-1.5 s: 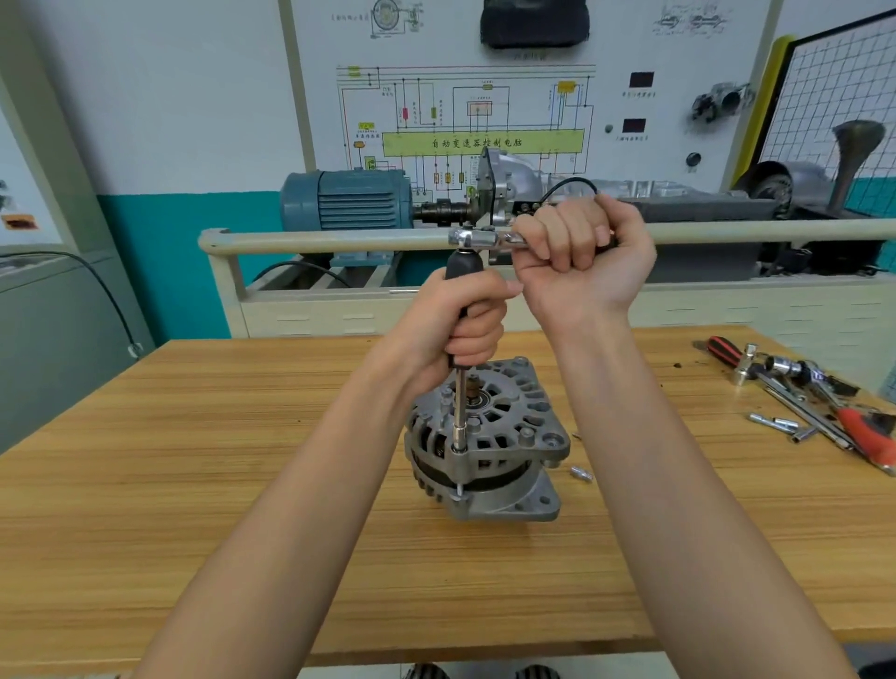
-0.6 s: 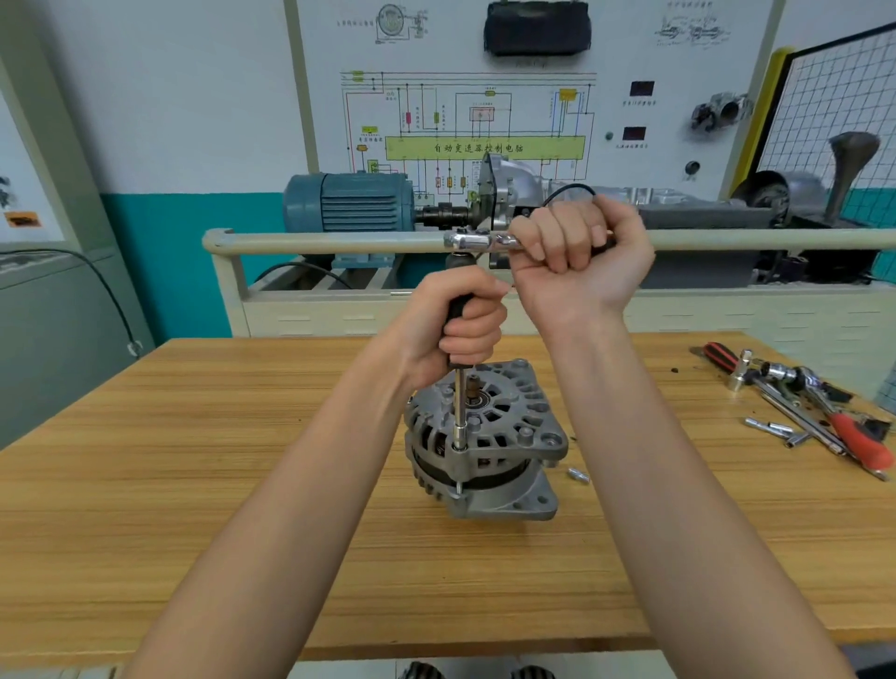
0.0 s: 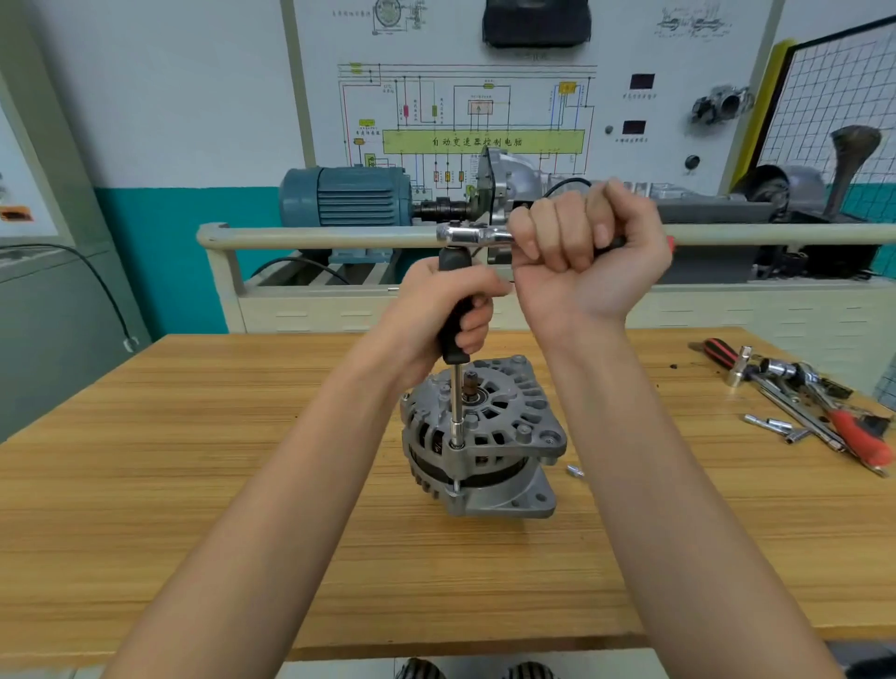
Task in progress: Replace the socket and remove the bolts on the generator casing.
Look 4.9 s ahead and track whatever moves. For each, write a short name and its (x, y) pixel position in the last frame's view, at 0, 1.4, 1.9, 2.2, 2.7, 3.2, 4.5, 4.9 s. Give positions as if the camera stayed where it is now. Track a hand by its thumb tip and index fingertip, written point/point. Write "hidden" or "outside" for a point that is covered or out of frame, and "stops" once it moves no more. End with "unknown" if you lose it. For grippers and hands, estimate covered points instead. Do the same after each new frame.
red-handled ratchet wrench: (549, 238) hidden (542, 238) (514, 274) (540, 237) (549, 260) (537, 234) (541, 236)

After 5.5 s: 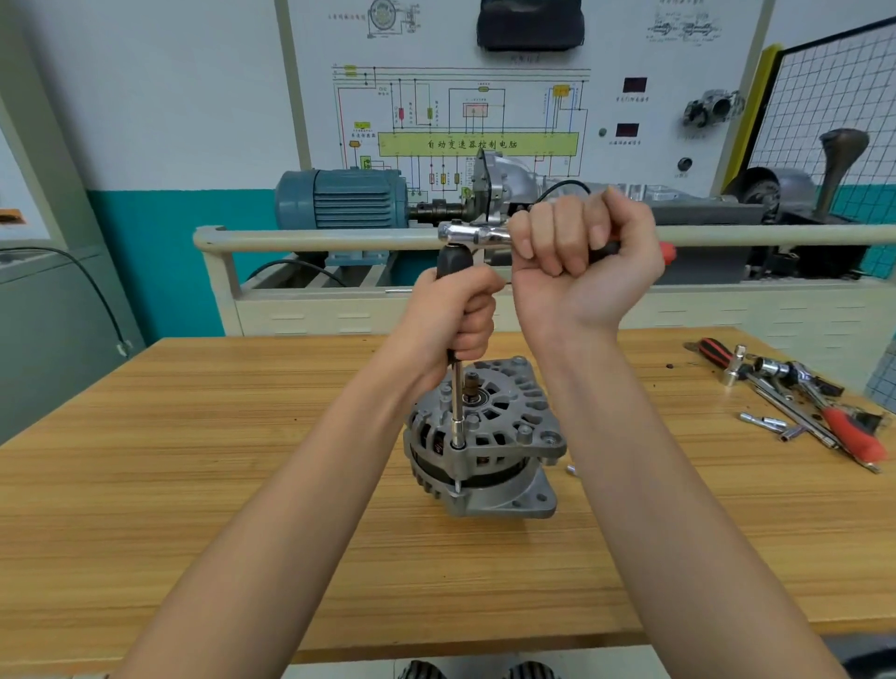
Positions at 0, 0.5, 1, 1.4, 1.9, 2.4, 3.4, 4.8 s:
red-handled ratchet wrench: (549, 242) (550, 236) (546, 253) (532, 234) (525, 263) (535, 237) (536, 235) (552, 246)
left hand: (497, 290)/(461, 303) (502, 288)/(471, 297) (489, 266)/(472, 280) (509, 277)/(474, 286) (476, 269)/(471, 289) (518, 292)/(479, 304) (521, 281)/(468, 297) (496, 281)/(465, 288)
right hand: (582, 191)/(597, 248) (569, 176)/(592, 240) (551, 197)/(564, 256) (577, 182)/(599, 235) (520, 208)/(534, 248) (590, 196)/(603, 244) (586, 195)/(599, 239) (564, 186)/(590, 255)

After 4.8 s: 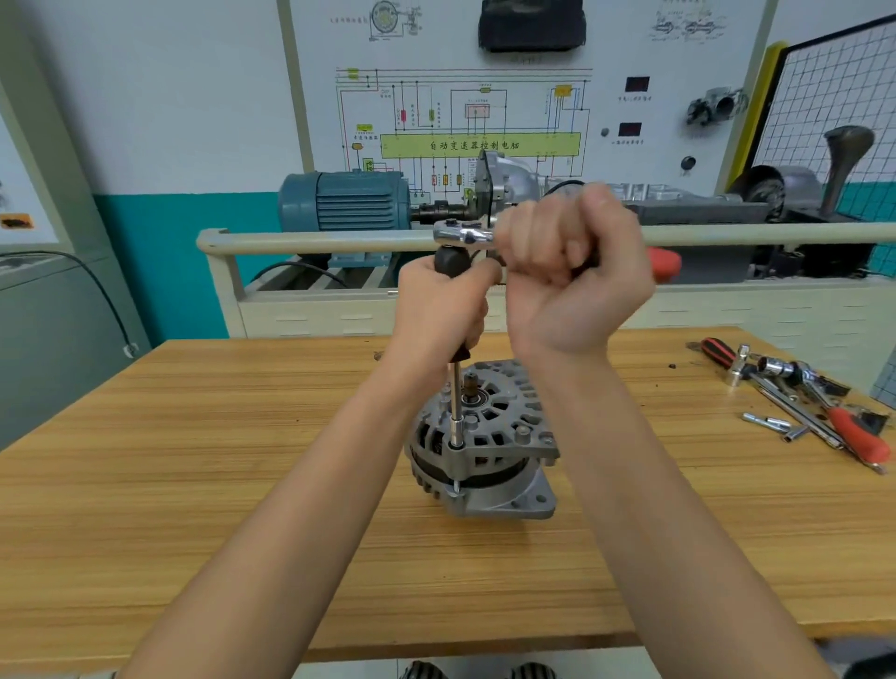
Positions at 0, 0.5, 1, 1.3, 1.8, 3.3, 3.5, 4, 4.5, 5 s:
red-handled ratchet wrench: (546, 246) (556, 246) (526, 230) (559, 245) (550, 237) (534, 256) (547, 234) (543, 248) (530, 231) (540, 246)
left hand: (493, 281)/(462, 289) (499, 284)/(472, 285) (498, 280)/(465, 291) (519, 288)/(471, 299) (498, 284)/(463, 295) (484, 261)/(481, 282) (498, 285)/(466, 291) (488, 272)/(463, 282) (518, 287)/(471, 297) (492, 268)/(468, 278)
right hand: (557, 187)/(583, 255) (576, 190)/(594, 258) (569, 182)/(588, 235) (601, 200)/(613, 251) (563, 179)/(595, 245) (524, 206)/(533, 244) (570, 177)/(589, 240) (552, 188)/(575, 245) (587, 190)/(597, 238) (542, 189)/(556, 251)

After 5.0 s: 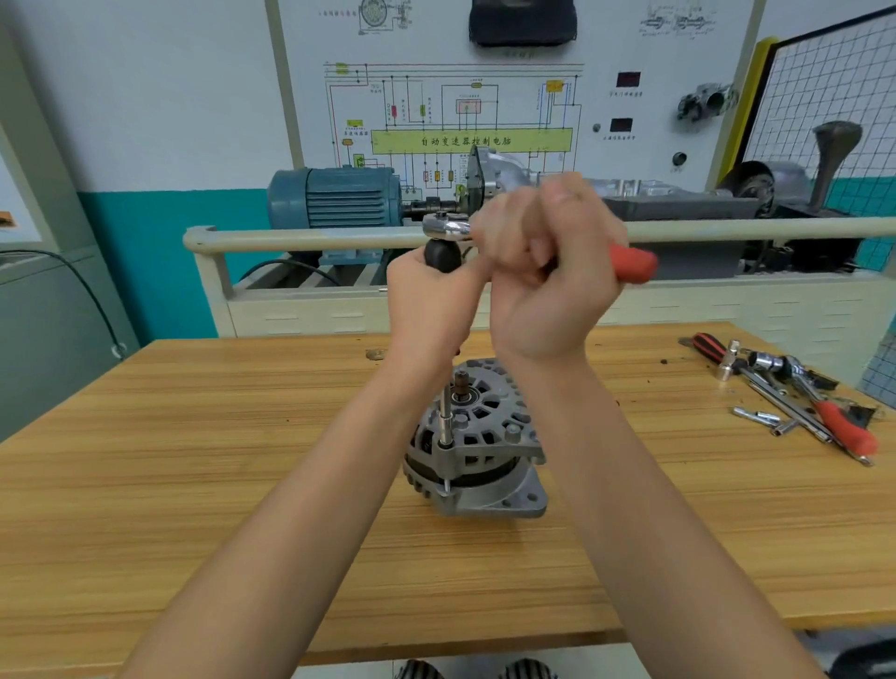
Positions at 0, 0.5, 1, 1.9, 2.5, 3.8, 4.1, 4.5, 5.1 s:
red-handled ratchet wrench: (526, 242) (540, 238) (517, 226) (522, 228) (533, 226) (526, 234) (528, 231) (534, 229) (517, 225)
left hand: (481, 265)/(457, 275) (490, 274)/(455, 285) (502, 288)/(456, 297) (513, 293)/(454, 301) (484, 279)/(450, 289) (474, 265)/(447, 273) (481, 273)/(449, 279) (492, 283)/(449, 291) (503, 293)/(457, 299)
right hand: (529, 183)/(543, 247) (561, 177)/(576, 246) (572, 183)/(585, 233) (576, 188)/(587, 237) (542, 165)/(570, 233) (535, 176)/(558, 232) (531, 174)/(554, 234) (571, 177)/(584, 234) (567, 178)/(582, 226)

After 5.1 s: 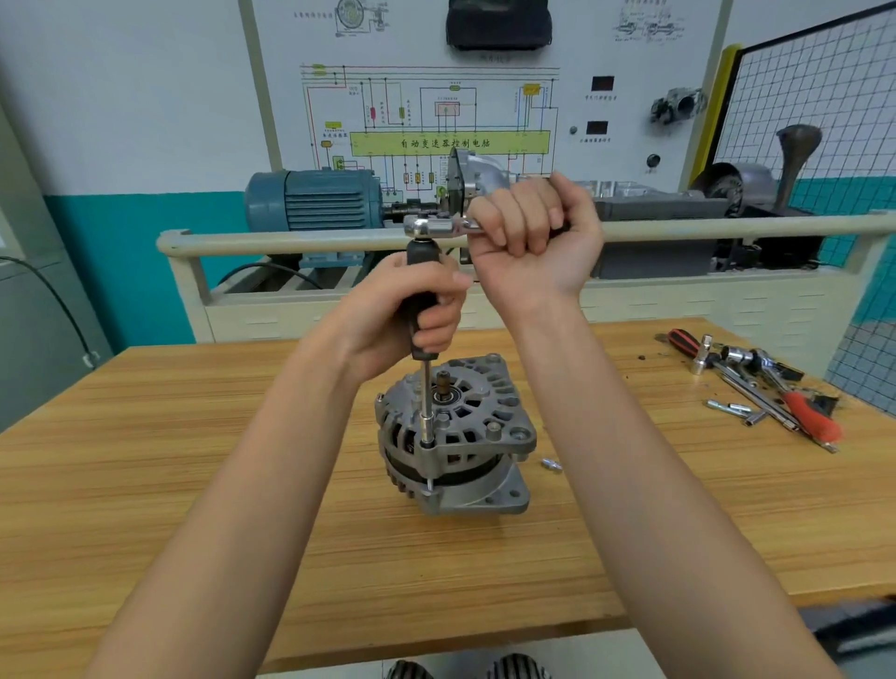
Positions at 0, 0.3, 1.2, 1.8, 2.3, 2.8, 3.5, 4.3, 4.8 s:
red-handled ratchet wrench: (493, 225) (510, 229) (494, 234) (497, 226) (509, 234) (506, 236) (509, 227) stops
left hand: (480, 292)/(435, 299) (460, 287)/(428, 289) (454, 275)/(430, 282) (478, 278)/(430, 289) (459, 273)/(426, 285) (462, 272)/(440, 282) (471, 279)/(424, 286) (467, 278)/(418, 287) (469, 273)/(432, 283)
right hand: (540, 179)/(555, 226) (525, 171)/(542, 236) (493, 170)/(514, 226) (548, 189)/(559, 232) (514, 176)/(544, 240) (513, 174)/(531, 237) (542, 174)/(555, 229) (537, 175)/(555, 234) (530, 165)/(548, 227)

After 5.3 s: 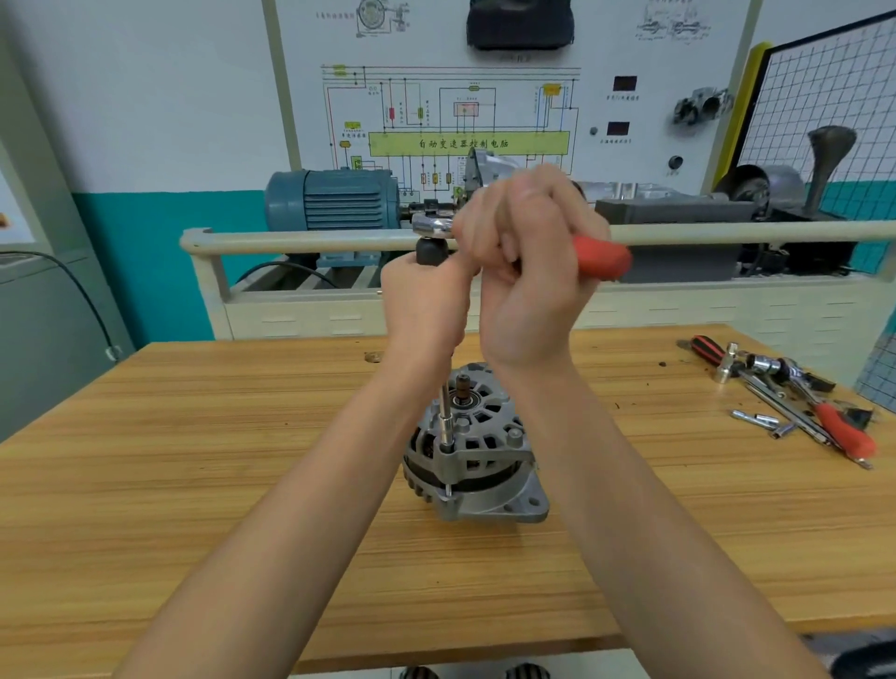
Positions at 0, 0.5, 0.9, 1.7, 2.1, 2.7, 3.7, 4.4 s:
red-handled ratchet wrench: (510, 238) (509, 223) (511, 249) (504, 250) (514, 227) (535, 224) (522, 223) (545, 231)
left hand: (466, 269)/(441, 279) (498, 286)/(453, 301) (479, 238)/(469, 267) (493, 223)/(505, 224) (504, 292)/(455, 306) (490, 285)/(455, 292) (507, 279)/(470, 294) (496, 282)/(462, 293)
right hand: (496, 180)/(519, 222) (569, 180)/(581, 228) (488, 194)/(500, 230) (492, 196)/(504, 241) (574, 182)/(587, 231) (542, 158)/(564, 232) (577, 173)/(593, 227) (570, 169)/(594, 236)

